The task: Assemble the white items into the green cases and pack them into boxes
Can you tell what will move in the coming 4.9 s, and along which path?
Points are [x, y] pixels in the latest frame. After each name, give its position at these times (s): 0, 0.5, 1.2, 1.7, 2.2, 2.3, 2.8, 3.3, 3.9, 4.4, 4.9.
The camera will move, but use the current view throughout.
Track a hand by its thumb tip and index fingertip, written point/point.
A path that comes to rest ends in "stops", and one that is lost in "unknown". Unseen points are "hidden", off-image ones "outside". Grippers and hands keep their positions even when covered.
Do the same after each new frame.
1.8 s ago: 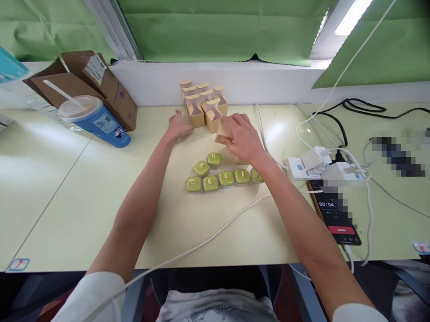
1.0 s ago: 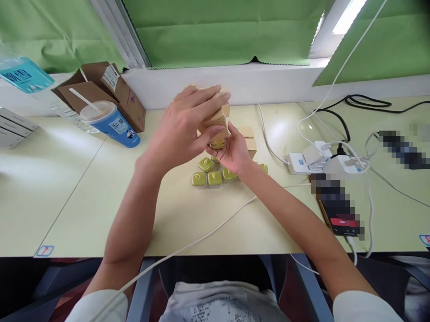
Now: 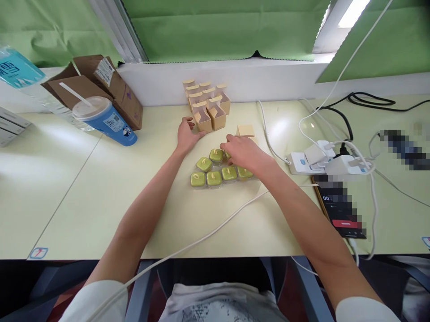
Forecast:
small tan cardboard box: [246, 131] [239, 132] [220, 115] [209, 108] [162, 70] [187, 84] [216, 113] [230, 112] [223, 111] stops
small tan cardboard box: [243, 152] [243, 152] [243, 152] [243, 152] [243, 152] [243, 152] [243, 152] [243, 152] [238, 142] [212, 108] [197, 108]
green case with loop: hidden hidden hidden hidden [232, 123] [231, 135] [222, 165] stops
left hand: [205, 134]/[193, 119] [207, 134]/[193, 114] [228, 131]/[217, 103] [229, 114]/[217, 77] [173, 84]/[152, 54] [189, 95]/[170, 81] [218, 132]/[209, 114] [202, 127]/[201, 115] [223, 145]/[224, 128] [221, 126]/[207, 96] [219, 125]/[214, 81]
right hand: [232, 159]/[225, 153] [222, 132]/[227, 128] [223, 108]/[221, 110] [230, 119]/[212, 125] [224, 127]/[220, 117] [232, 140]/[222, 131] [222, 119]/[229, 103] [233, 123]/[236, 105] [245, 145]/[241, 131] [228, 116]/[221, 120] [224, 104]/[209, 125]

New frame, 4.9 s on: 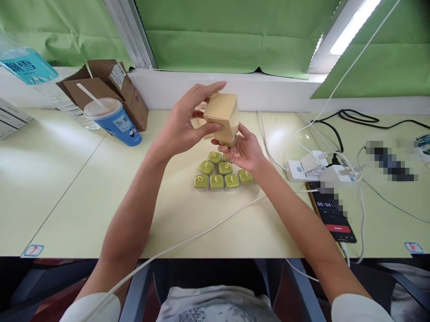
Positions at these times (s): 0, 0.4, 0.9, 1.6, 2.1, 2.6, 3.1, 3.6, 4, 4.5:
small tan cardboard box: [222, 117] [190, 115] [191, 149] [238, 125] [232, 121] stops
green case with loop: [202, 182] [202, 182] [202, 182] [202, 182] [202, 182] [203, 180] [202, 182] [200, 186] [199, 172] [191, 165]
green case with loop: [216, 182] [216, 182] [216, 182] [216, 182] [216, 182] [216, 182] [216, 182] [214, 180] [209, 158] [198, 152]
green case with loop: hidden [247, 132] [233, 122] [240, 148] stops
clear plastic case base: hidden hidden hidden hidden hidden hidden hidden hidden [210, 204] [181, 229]
left hand: [230, 131]/[228, 93] [191, 133]/[181, 109] [190, 161]/[186, 150] [234, 143]/[230, 131] [200, 182]/[203, 155] [217, 192]/[206, 153] [207, 183]/[220, 180] [210, 175]/[209, 181] [204, 158]/[199, 158] [194, 149]/[189, 149]
right hand: [233, 113]/[216, 130] [236, 130]/[237, 126] [227, 129]/[233, 116] [232, 133]/[239, 113] [233, 131]/[239, 117] [244, 164]/[243, 147] [250, 178]/[238, 173] [206, 193]/[213, 159] [196, 182]/[211, 147] [169, 252]/[168, 243]

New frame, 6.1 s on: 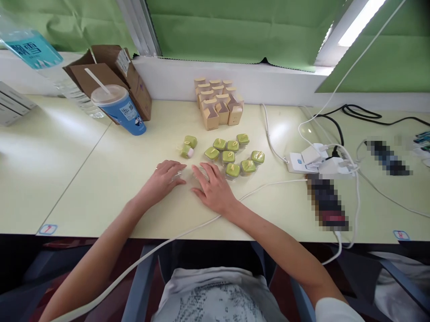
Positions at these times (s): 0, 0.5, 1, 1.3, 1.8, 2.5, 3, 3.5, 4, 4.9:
green case with loop: [232, 170] [234, 171] [230, 169] [234, 166] [243, 161] [258, 150] [206, 122] hidden hidden hidden
green case with loop: [248, 166] [246, 171] [245, 176] [244, 179] [239, 180] [265, 165] hidden hidden hidden hidden
left hand: [185, 179]/[188, 168] [194, 185]/[201, 162] [221, 185]/[225, 168] [247, 188]/[240, 154] [249, 189]/[246, 155] [252, 186]/[246, 157] [241, 188]/[244, 176] [208, 191]/[216, 176] [214, 160]/[210, 142] [219, 159]/[216, 149]
right hand: [196, 185]/[194, 168] [237, 174]/[229, 163] [229, 170]/[231, 165] [234, 166]/[233, 169] [240, 169]/[234, 174] [266, 147]/[262, 149] [202, 120]/[210, 123] unknown

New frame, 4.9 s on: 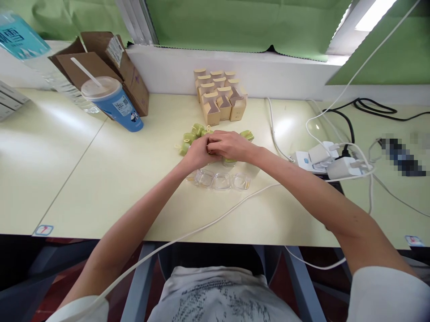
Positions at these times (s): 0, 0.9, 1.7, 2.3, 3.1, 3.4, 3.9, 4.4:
green case with loop: hidden [224, 145] [229, 137] [232, 132] [232, 132] [232, 132] [232, 132] hidden
green case with loop: [238, 145] [238, 145] [238, 145] hidden hidden [239, 145] [272, 169] [271, 175]
green case with loop: [233, 158] [233, 158] [233, 158] [235, 155] [240, 154] [249, 151] [261, 169] [255, 182]
left hand: [220, 157]/[217, 147] [223, 155]/[214, 137] [223, 155]/[223, 134] [233, 162]/[237, 140] [241, 160]/[244, 139] [242, 156]/[240, 121] [232, 160]/[239, 151] [236, 149]/[244, 148]
right hand: [216, 149]/[214, 155] [222, 131]/[221, 136] [234, 128]/[225, 129] [245, 151]/[241, 153] [240, 146]/[234, 149] [244, 140]/[240, 142] [265, 159]/[262, 163] [269, 154]/[261, 152]

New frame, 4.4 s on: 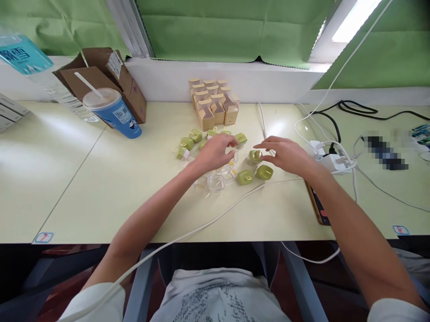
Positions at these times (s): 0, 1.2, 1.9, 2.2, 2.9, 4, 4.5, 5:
green case with loop: [255, 157] [248, 146] [255, 138] [255, 134] [273, 153] [268, 158] stops
green case with loop: [241, 140] [240, 142] [246, 132] [246, 126] [258, 151] [255, 155] stops
left hand: [230, 152]/[237, 150] [238, 151]/[242, 139] [251, 145]/[247, 124] [251, 147]/[247, 127] [246, 137]/[242, 130] [188, 267]/[212, 287] [186, 183]/[193, 180] [179, 181]/[179, 171]
right hand: [260, 155]/[253, 154] [245, 140]/[240, 142] [250, 128]/[251, 131] [250, 121]/[257, 124] [264, 151]/[265, 151] [289, 197]/[286, 206] [273, 190]/[265, 194] [257, 185]/[252, 177]

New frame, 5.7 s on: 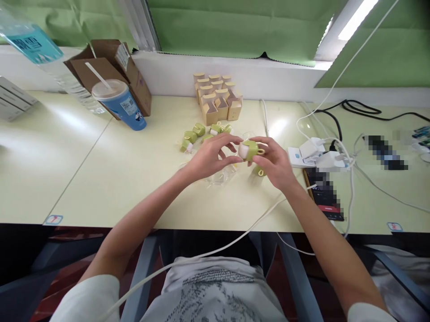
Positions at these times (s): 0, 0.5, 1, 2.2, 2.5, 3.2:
green case with loop: [250, 150] [232, 148] [232, 155] [248, 136] [246, 141] [229, 120]
small white cylindrical item: [243, 151] [225, 149] [226, 155] [167, 113] [177, 133] [176, 125]
left hand: [241, 159]/[240, 145] [223, 154]/[228, 146] [222, 160]/[229, 153] [180, 120]/[166, 114] [181, 136]/[176, 132] [234, 137]/[237, 113]
right hand: [251, 158]/[251, 142] [224, 150]/[228, 144] [230, 157]/[224, 153] [257, 134]/[245, 126] [246, 142]/[243, 134] [227, 114]/[238, 117]

